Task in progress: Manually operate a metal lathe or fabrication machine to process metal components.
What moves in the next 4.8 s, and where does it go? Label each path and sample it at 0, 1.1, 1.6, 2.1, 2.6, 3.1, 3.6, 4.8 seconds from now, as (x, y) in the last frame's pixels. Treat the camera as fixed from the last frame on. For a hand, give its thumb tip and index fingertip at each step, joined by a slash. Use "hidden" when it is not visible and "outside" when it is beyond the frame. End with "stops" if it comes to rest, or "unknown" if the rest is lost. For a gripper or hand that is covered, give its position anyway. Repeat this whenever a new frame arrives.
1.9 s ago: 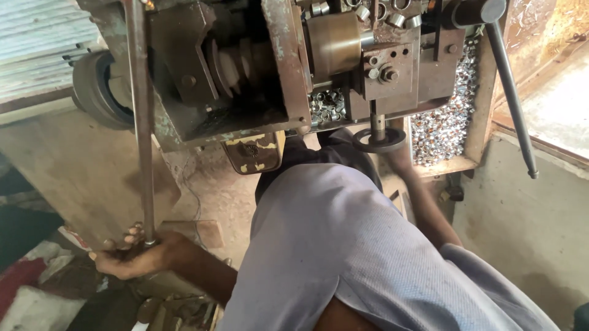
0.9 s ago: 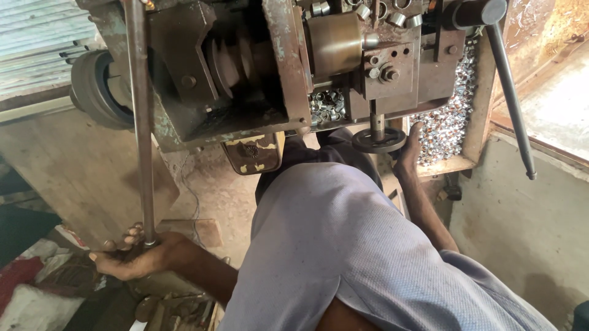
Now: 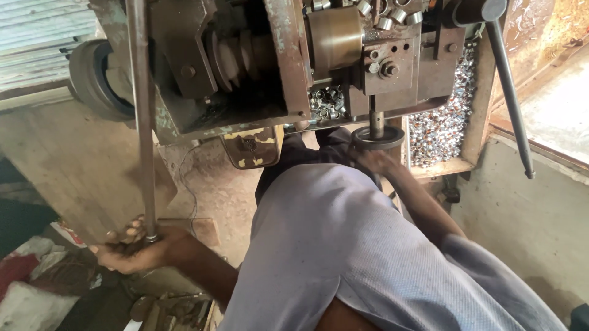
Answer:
left hand: (126, 232)/(101, 248) (125, 227)/(94, 248) (110, 244)/(98, 244) (117, 245)/(98, 249) (141, 228)/(105, 255) (120, 232)/(92, 250) (105, 254)/(103, 241) (124, 230)/(98, 248)
right hand: (353, 148)/(353, 151) (414, 133)/(390, 139) (419, 127)/(391, 137) (357, 144)/(359, 143) (363, 150)/(358, 144) (383, 154)/(380, 145) (411, 133)/(387, 137) (367, 144)/(363, 146)

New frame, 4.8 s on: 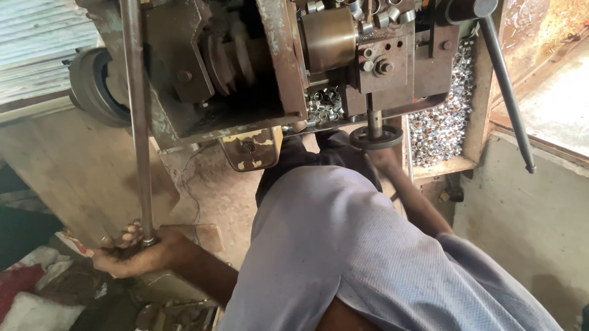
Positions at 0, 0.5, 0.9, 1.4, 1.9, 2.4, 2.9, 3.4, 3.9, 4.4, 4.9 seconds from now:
left hand: (121, 230)/(96, 248) (146, 228)/(112, 254) (115, 245)/(97, 247) (122, 238)/(103, 242) (102, 262)/(101, 240) (122, 227)/(97, 244) (132, 237)/(104, 250) (117, 235)/(94, 247) (112, 240)/(89, 248) (100, 261)/(105, 238) (118, 230)/(98, 240)
right hand: (366, 139)/(362, 142) (375, 138)/(368, 135) (379, 149)/(377, 144) (412, 130)/(389, 133) (423, 122)/(394, 135) (357, 143)/(359, 140) (359, 145)/(357, 140) (370, 153)/(366, 153) (402, 130)/(381, 134) (421, 120)/(395, 132) (353, 140)/(358, 137)

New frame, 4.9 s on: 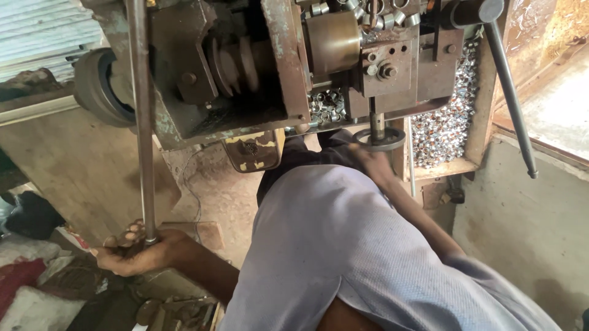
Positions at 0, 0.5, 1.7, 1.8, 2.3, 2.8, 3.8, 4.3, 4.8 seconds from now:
left hand: (121, 234)/(100, 244) (104, 255)/(113, 236) (104, 251)/(100, 242) (94, 258)/(103, 236) (121, 235)/(101, 240) (132, 223)/(100, 248) (104, 244)/(91, 248) (122, 231)/(96, 245) (117, 240)/(106, 245)
right hand: (355, 145)/(360, 141) (359, 150)/(357, 143) (416, 126)/(387, 133) (416, 125)/(387, 136) (412, 125)/(387, 141) (388, 149)/(382, 150) (360, 147)/(359, 142) (423, 129)/(393, 134) (422, 128)/(395, 140)

